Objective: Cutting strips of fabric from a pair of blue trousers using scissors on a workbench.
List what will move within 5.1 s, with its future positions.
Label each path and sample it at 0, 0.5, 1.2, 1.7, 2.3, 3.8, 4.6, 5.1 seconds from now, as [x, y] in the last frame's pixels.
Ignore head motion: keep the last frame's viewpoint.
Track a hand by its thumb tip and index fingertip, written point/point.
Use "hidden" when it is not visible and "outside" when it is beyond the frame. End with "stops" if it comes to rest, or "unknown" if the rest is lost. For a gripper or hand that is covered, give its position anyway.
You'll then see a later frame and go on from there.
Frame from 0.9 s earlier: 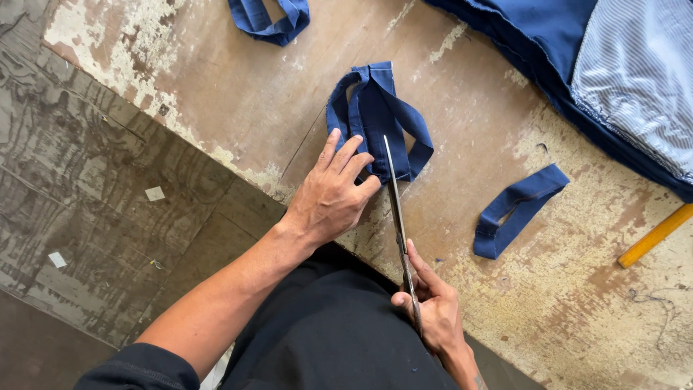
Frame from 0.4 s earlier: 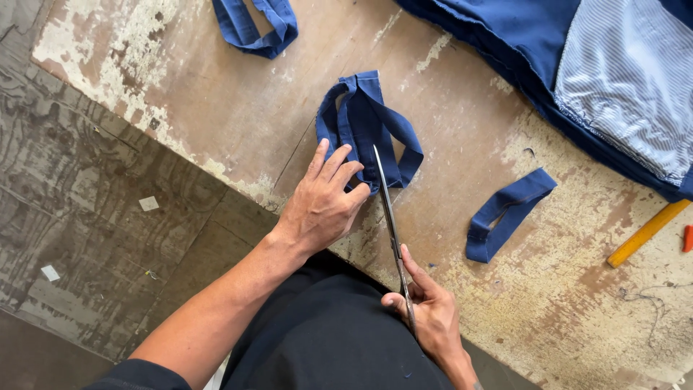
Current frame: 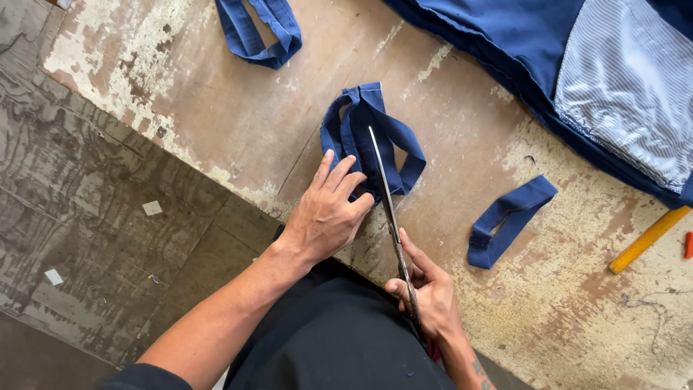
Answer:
large metal scissors: [396, 242] [400, 249] [408, 227] [396, 211] [397, 256] [406, 216] [419, 183] [464, 217]
blue hem cuff loop: [343, 139] [345, 130] [334, 129] [335, 107] [332, 113] [334, 120] outside [267, 4]
blue hem cuff loop: [259, 29] [259, 29] [259, 29] [259, 29] [259, 29] [259, 29] outside hidden
narrow blue fabric strip: [405, 148] [405, 148] [405, 148] [405, 148] [405, 148] [420, 157] [448, 170] [448, 170]
left hand: [361, 198]/[357, 208] [379, 194]/[360, 169] [324, 70]/[319, 83] [354, 163]/[340, 94] [353, 165]/[341, 80] [353, 164]/[335, 75] outside [267, 10]/outside
right hand: [384, 281]/[403, 232] [385, 280]/[403, 229] [403, 275]/[415, 223] [392, 254]/[402, 206] [394, 310]/[406, 260] [376, 257]/[410, 222] [390, 201]/[429, 191] [449, 239]/[459, 218]

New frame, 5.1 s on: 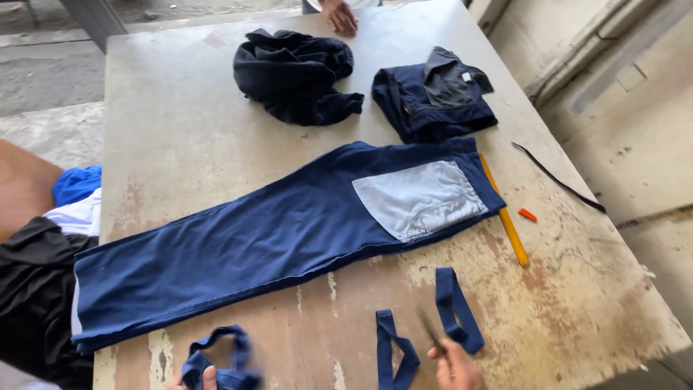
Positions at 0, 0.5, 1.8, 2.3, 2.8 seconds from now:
large metal scissors: [434, 337] [510, 199] [423, 306] [469, 246] [512, 189]
blue trousers with striped pocket lining: [303, 225] [317, 220] [232, 274] [254, 241] [254, 241]
blue hem cuff loop: [222, 363] [272, 271] [318, 244] [329, 234] [328, 239]
narrow blue fabric strip: [457, 311] [457, 311] [431, 312] hidden hidden
left hand: [225, 367]/[181, 354] [285, 254]/[266, 243] [373, 276]/[321, 239] [377, 293]/[339, 265] [377, 252]/[340, 230]
right hand: [444, 360]/[433, 341] [480, 200]/[506, 188] [400, 336]/[441, 293] [373, 282]/[349, 238] [492, 155]/[495, 178]

